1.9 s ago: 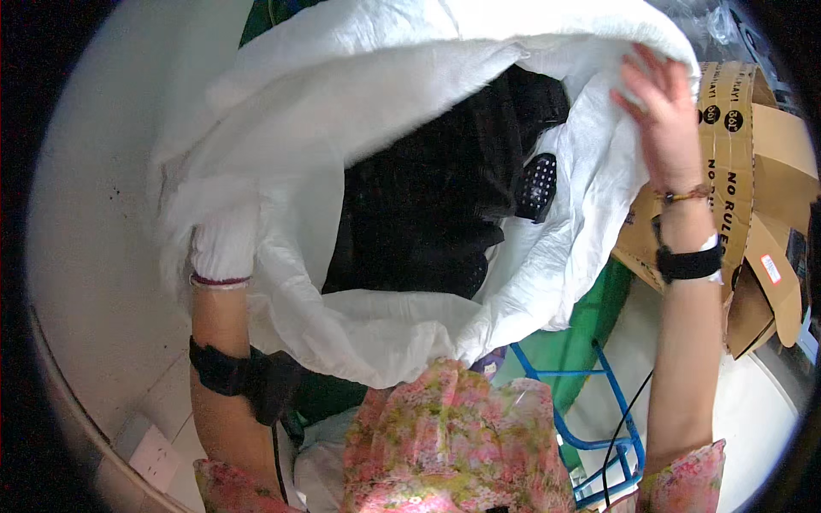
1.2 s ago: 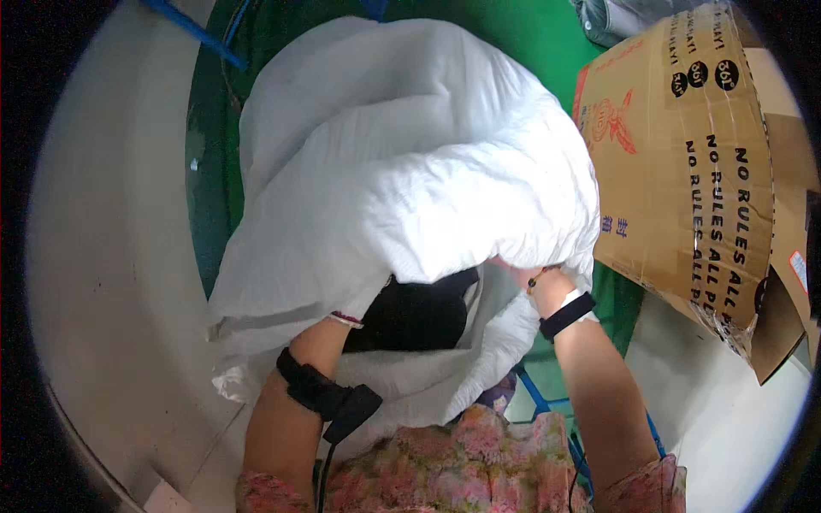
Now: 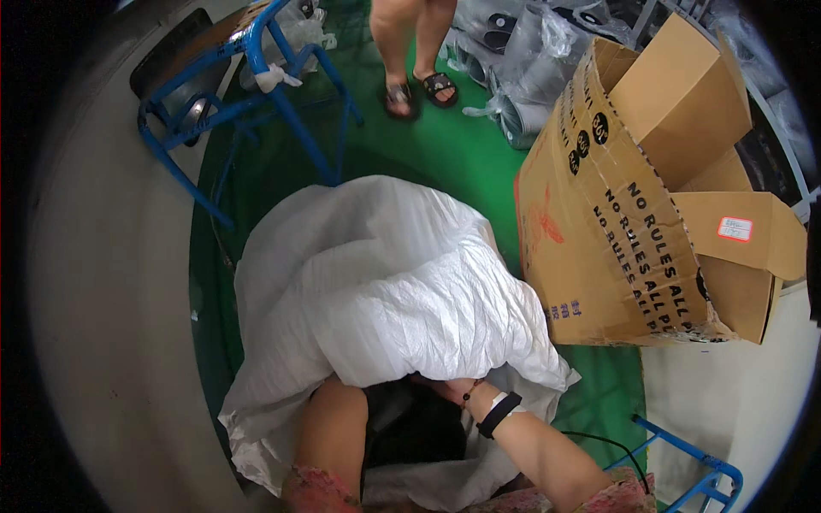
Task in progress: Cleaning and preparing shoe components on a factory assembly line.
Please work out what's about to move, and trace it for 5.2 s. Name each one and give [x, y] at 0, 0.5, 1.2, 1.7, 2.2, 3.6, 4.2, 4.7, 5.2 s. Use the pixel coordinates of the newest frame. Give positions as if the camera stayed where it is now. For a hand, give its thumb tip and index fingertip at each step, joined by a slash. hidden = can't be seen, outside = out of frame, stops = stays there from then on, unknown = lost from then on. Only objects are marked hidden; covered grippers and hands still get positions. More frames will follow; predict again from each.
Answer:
stack of black perforated shoe inserts: [413, 423] [443, 421] [429, 430] [448, 434] [437, 427] hidden hidden hidden hidden
left hand: [401, 312]/[394, 302] [521, 240]/[511, 227] [584, 213]/[570, 201] [579, 248]/[566, 240] [493, 280]/[481, 274] unknown
right hand: [425, 349]/[415, 345] [451, 348]/[447, 344] [444, 367]/[461, 349] [462, 357]/[478, 347] [453, 357]/[455, 357] unknown

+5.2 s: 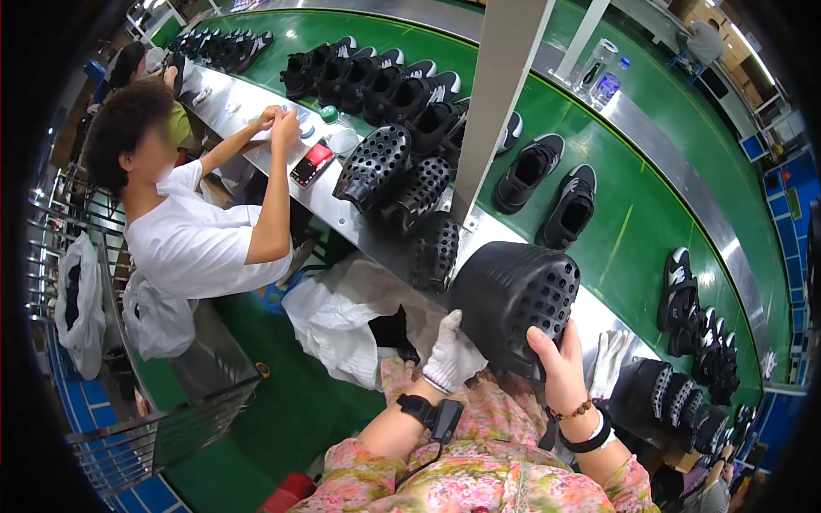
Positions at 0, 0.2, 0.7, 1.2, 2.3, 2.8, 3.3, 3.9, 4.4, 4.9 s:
stack of black perforated shoe inserts: [513, 305] [518, 300] [504, 284] [459, 236] [534, 288] [531, 297] [543, 301] [600, 338] [606, 346] [606, 346]
loose white work glove: [608, 362] [608, 362] [608, 362] [608, 362] [608, 362] [608, 362] [599, 359] [609, 368] [619, 377] [619, 377]
black and silver sneaker, left of pair: [676, 290] [676, 290] [676, 290] [676, 290] [676, 290] [676, 290] [676, 290] [676, 290] [676, 290] [664, 274]
black and silver sneaker, right of pair: [688, 323] [688, 323] [688, 323] [688, 323] [688, 323] [688, 323] [688, 323] [688, 323] [688, 323] [670, 303]
left hand: [456, 307]/[487, 300] [463, 306]/[490, 297] [440, 297]/[477, 280] [413, 280]/[453, 266] [499, 344]/[466, 276] [521, 297]/[500, 280] [549, 306]/[528, 260] [602, 345]/[586, 298] [652, 314]/[654, 297] [659, 323]/[660, 305]
right hand: [532, 332]/[540, 307] [538, 321]/[544, 301] [531, 312]/[537, 281] [463, 241]/[477, 242] [526, 334]/[557, 277] [528, 305]/[535, 306] [583, 383]/[588, 366] [595, 392]/[599, 382] [660, 370]/[668, 364] [664, 341]/[665, 338]

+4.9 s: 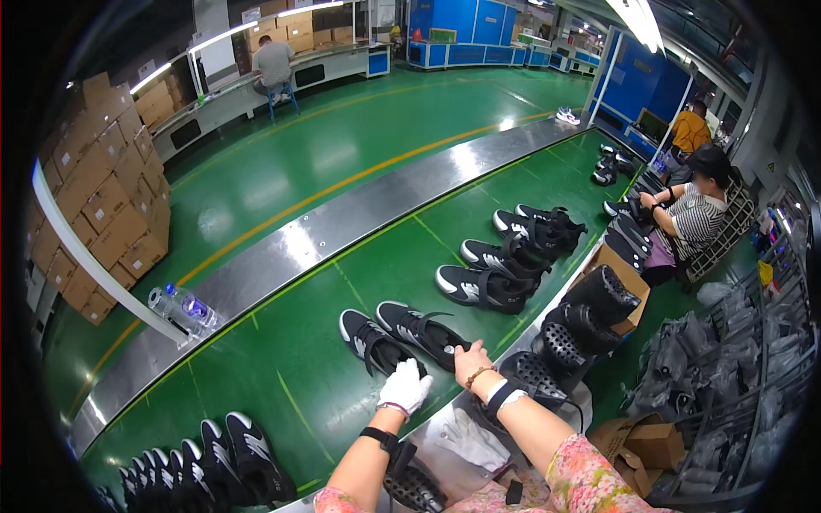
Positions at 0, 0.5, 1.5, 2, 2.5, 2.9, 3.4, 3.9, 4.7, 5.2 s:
black and silver sneaker, left of pair: [378, 348] [356, 361] [325, 385] stops
black and silver sneaker, right of pair: [422, 333] [396, 352] [381, 370] [375, 360] [373, 373] [366, 366] [381, 385] [380, 384] [362, 374] [364, 383]
black perforated shoe insert: [532, 381] [532, 381] [532, 381] [532, 381] [532, 381] [532, 381] [532, 381] [513, 406] [386, 388] hidden
left hand: [428, 377]/[412, 363] [400, 414]/[386, 406] [381, 383]/[373, 376] [378, 381]/[374, 364] [369, 384]/[369, 370] [369, 380]/[365, 375] [383, 393]/[370, 375] [382, 393]/[373, 375] [375, 391]/[373, 386] [377, 414]/[350, 396]
right hand: [460, 360]/[461, 349] [409, 402]/[411, 399] [397, 376]/[400, 373] [394, 374]/[401, 373] [385, 374]/[382, 370] [376, 395]/[375, 375] [543, 416]/[549, 400] [536, 434]/[539, 410] [388, 404]/[387, 391] [402, 405]/[405, 379]

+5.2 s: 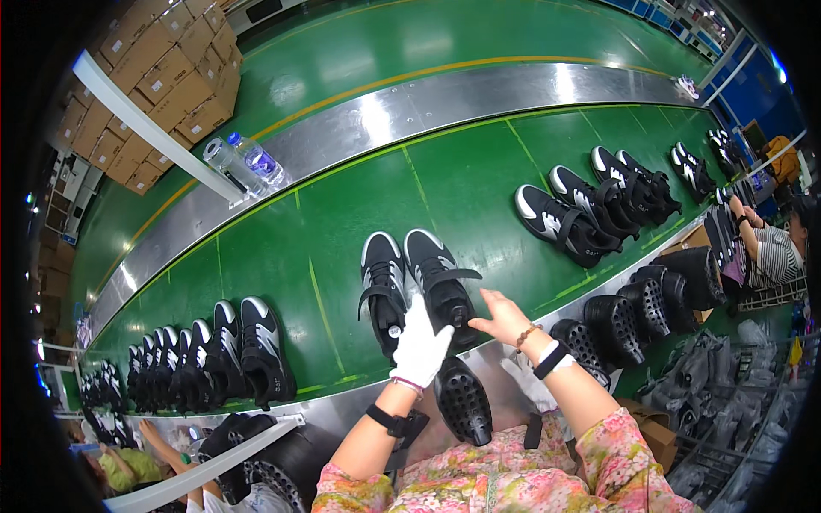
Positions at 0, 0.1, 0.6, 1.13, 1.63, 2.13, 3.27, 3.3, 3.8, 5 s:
black and silver sneaker, left of pair: [384, 289] [384, 289] [384, 289] [384, 289] [384, 289] [376, 298] [407, 283] [407, 283] [397, 273] [376, 276]
black and silver sneaker, right of pair: [440, 282] [441, 280] [440, 288] [434, 292] [428, 293] [430, 289] [453, 267] stops
black perforated shoe insert: hidden hidden hidden hidden hidden [471, 394] [468, 361] [467, 358] [471, 327] [410, 289]
left hand: [444, 321]/[419, 294] [449, 320]/[418, 288] [446, 308]/[428, 308] [443, 319]/[444, 305] [436, 311]/[421, 303] [379, 337]/[366, 330] [420, 348]/[428, 340] [422, 346]/[430, 337] [425, 306]/[417, 285] [405, 297]/[398, 287]
right hand: [471, 318]/[482, 289] [463, 320]/[471, 295] [459, 305]/[465, 298] [472, 278]/[473, 277] [456, 302]/[456, 299] [454, 313]/[460, 303] [485, 406]/[495, 359] [480, 401]/[491, 353] [480, 361]/[484, 319] [409, 315]/[419, 296]

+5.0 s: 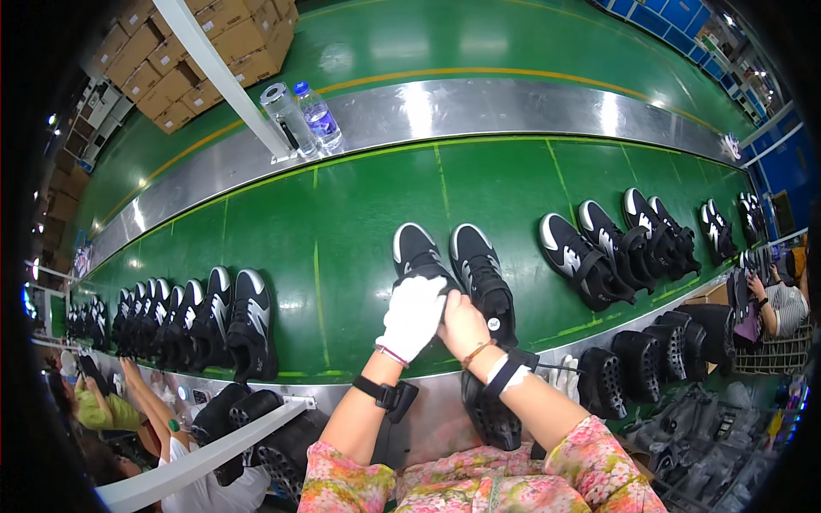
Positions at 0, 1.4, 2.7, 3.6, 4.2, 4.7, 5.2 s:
black and silver sneaker, left of pair: [419, 269] [408, 281] [394, 293] [389, 292] [364, 302] stops
black and silver sneaker, right of pair: [484, 282] [484, 282] [484, 282] [432, 297] [418, 290] [400, 296] [400, 296]
black and silver sneaker, left of pair: [579, 262] [579, 262] [579, 262] [579, 262] [541, 275] [500, 282] [520, 303]
black and silver sneaker, right of pair: [612, 245] [612, 245] [612, 245] [612, 245] [577, 257] [543, 280] [512, 290]
left hand: [446, 298]/[440, 286] [412, 303]/[396, 293] [366, 310]/[366, 305] [384, 316]/[370, 301] [437, 344]/[436, 334] [466, 374]/[454, 354] [488, 381]/[466, 357]
right hand: [442, 318]/[458, 300] [430, 306]/[439, 293] [412, 290]/[408, 282] [442, 314]/[448, 289] [586, 287]/[583, 262] [524, 305]/[525, 300] [496, 430]/[520, 395]

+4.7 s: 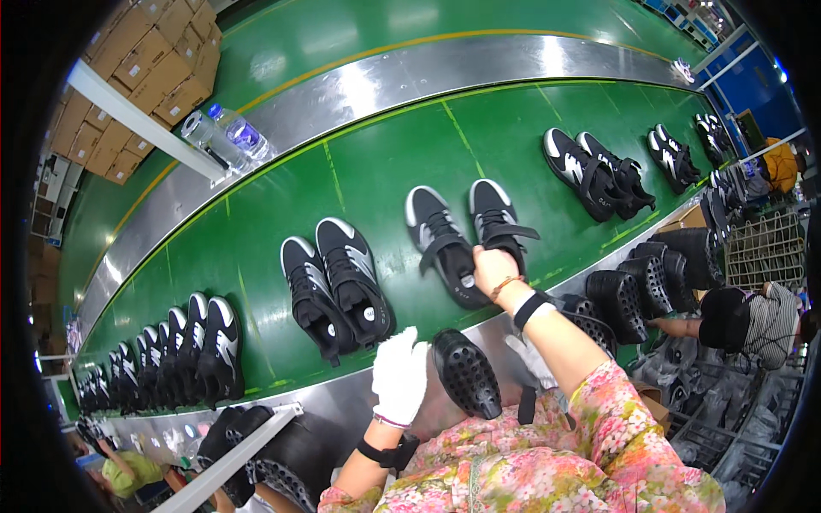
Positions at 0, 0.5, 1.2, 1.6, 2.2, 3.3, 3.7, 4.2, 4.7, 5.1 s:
stack of black perforated shoe inserts: [467, 373] [466, 373] [484, 375] stops
black and silver sneaker, left of pair: [445, 246] [435, 287] [435, 287] [417, 258] [405, 259] [377, 262] [370, 269] [372, 271] [369, 272] [360, 272]
black and silver sneaker, right of pair: [498, 231] [460, 248] stops
black perforated shoe insert: [470, 373] [468, 371] [478, 324] [499, 292] [441, 296] hidden hidden hidden hidden hidden
left hand: [426, 351]/[411, 333] [455, 351]/[430, 330] [446, 314]/[454, 304] [449, 295]/[439, 277] [432, 279]/[421, 271] [412, 284]/[404, 275] [396, 288]/[389, 275] [397, 307]/[370, 287] [392, 300]/[365, 290] [394, 302]/[388, 278]
right hand: [480, 263]/[481, 256] [472, 402]/[490, 360] [495, 368]/[503, 309] [512, 324]/[523, 288] [453, 309]/[463, 290] [421, 303]/[422, 290] [408, 311]/[422, 283] [415, 308]/[415, 276] [406, 293]/[414, 278] [399, 275]/[395, 266]

